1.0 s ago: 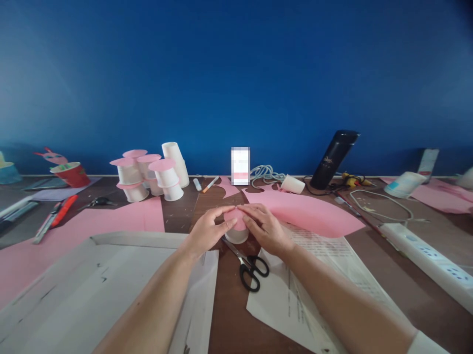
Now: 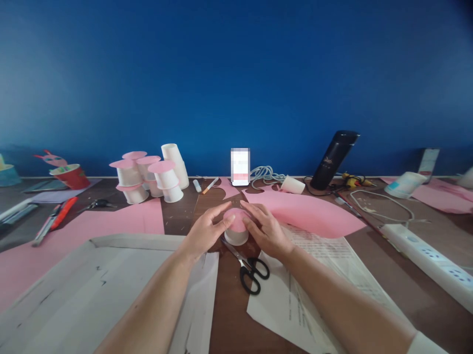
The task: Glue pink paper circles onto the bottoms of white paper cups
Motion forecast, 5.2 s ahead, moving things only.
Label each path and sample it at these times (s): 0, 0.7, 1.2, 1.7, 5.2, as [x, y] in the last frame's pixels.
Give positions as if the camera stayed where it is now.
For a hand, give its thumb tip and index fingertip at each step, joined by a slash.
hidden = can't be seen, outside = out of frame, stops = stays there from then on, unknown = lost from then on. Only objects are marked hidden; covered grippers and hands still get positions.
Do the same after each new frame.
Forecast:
white paper cup with pink circle: [236, 227] [238, 227] [239, 227] [240, 226] [250, 220]
right hand: [246, 219]/[241, 202] [243, 218]/[237, 208] [241, 231]/[245, 204] [235, 238]/[243, 207] [260, 206]/[248, 208]

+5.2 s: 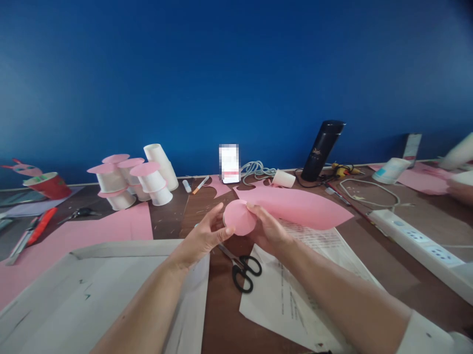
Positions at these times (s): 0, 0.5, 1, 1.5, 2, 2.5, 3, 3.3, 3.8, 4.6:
white paper cup with pink circle: [239, 218] [237, 219] [236, 219] [234, 218] [234, 218] [238, 225] stops
right hand: [248, 203]/[237, 206] [246, 204]/[237, 208] [245, 205]/[234, 206] [245, 204]/[231, 205] [246, 203]/[231, 207] [242, 208]/[233, 212] [240, 209]/[233, 212] [239, 213]/[235, 209] [238, 214]/[234, 209] unknown

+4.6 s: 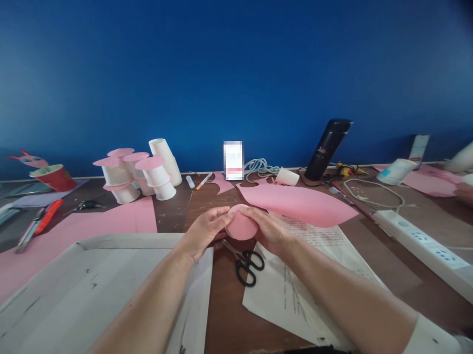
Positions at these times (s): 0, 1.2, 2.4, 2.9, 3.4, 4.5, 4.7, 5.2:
white paper cup with pink circle: [242, 222] [235, 215] [234, 209] [181, 193] [175, 197] [182, 183] stops
left hand: [235, 211]/[234, 207] [237, 216]/[237, 207] [238, 220]/[226, 202] [187, 198]/[171, 192] [181, 200]/[165, 197] [191, 202]/[185, 197] [195, 204]/[189, 197] [199, 202]/[196, 195]

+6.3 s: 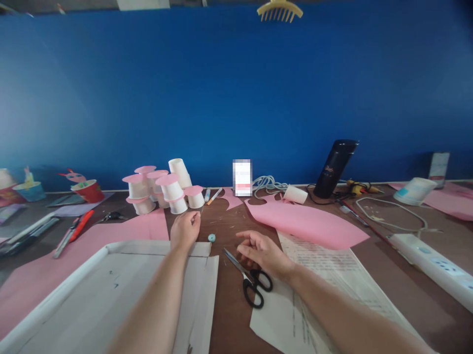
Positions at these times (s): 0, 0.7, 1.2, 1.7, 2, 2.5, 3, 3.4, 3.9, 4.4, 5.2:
white paper cup: [177, 170] [177, 170] [176, 163] [175, 155] [173, 151] [176, 156] [175, 160] [176, 148] [230, 220] [234, 224] [247, 209]
white paper cup: hidden hidden hidden hidden hidden hidden hidden hidden [238, 223] [243, 226] [255, 212]
left hand: [196, 215]/[199, 214] [186, 156]/[173, 152] unknown
right hand: [239, 246]/[236, 237] [239, 245]/[233, 246] [239, 246]/[232, 248] [239, 247]/[232, 247] [240, 247]/[233, 247] [239, 247]/[233, 248] [238, 247]/[232, 247] [239, 248]/[232, 248] [245, 235]/[242, 227] [244, 234]/[243, 237] [254, 222]/[255, 228]

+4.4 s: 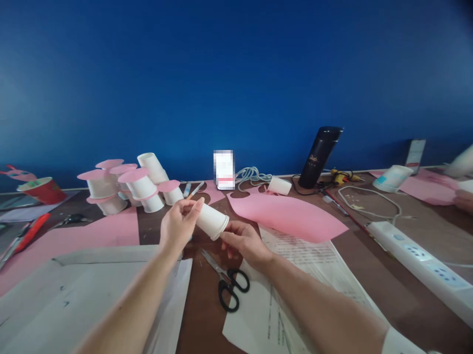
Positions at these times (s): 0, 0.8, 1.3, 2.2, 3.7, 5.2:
white paper cup: [211, 221] [225, 204] [198, 193] [184, 173] [150, 164] [150, 164]
white paper cup: [215, 225] [229, 209] [222, 214] [205, 194] stops
left hand: [202, 201]/[198, 207] [223, 223]/[224, 223] [201, 210]/[202, 214] [190, 178]/[172, 168] [172, 232]/[174, 224] [190, 241]/[187, 231]
right hand: [220, 233]/[219, 235] [231, 219]/[234, 225] [227, 226]/[230, 231] [218, 234]/[218, 231] [223, 245]/[216, 242] [240, 299]/[239, 286]

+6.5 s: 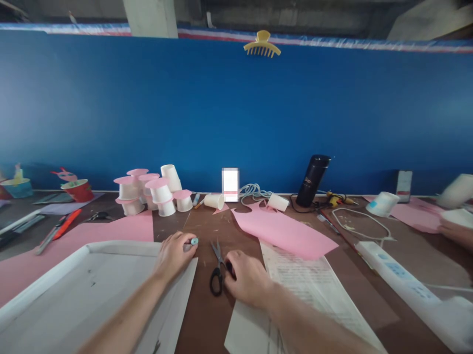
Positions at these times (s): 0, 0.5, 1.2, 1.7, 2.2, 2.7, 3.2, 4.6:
black-handled scissors: [220, 267] [220, 267] [218, 269] [213, 278] [210, 279] [214, 289] [223, 274] [251, 236]
small teal tape roll: [194, 241] [175, 232] [173, 235] stops
pink paper sheet with cutouts: [285, 232] [285, 232] [285, 232] [285, 232] [269, 214] [237, 221] [229, 220] [227, 228]
left hand: [195, 244]/[195, 240] [176, 233]/[172, 230] [185, 225]/[185, 216] [235, 214]/[241, 212] [235, 185]/[235, 184] [208, 238]/[215, 231] [204, 237]/[212, 231] [229, 256]/[228, 236]
right hand: [231, 273]/[228, 266] [228, 270]/[225, 269] [213, 288]/[221, 279] [216, 294]/[227, 296] [217, 298]/[202, 292] [220, 298]/[213, 293] [227, 290]/[222, 282] [259, 239]/[246, 231]

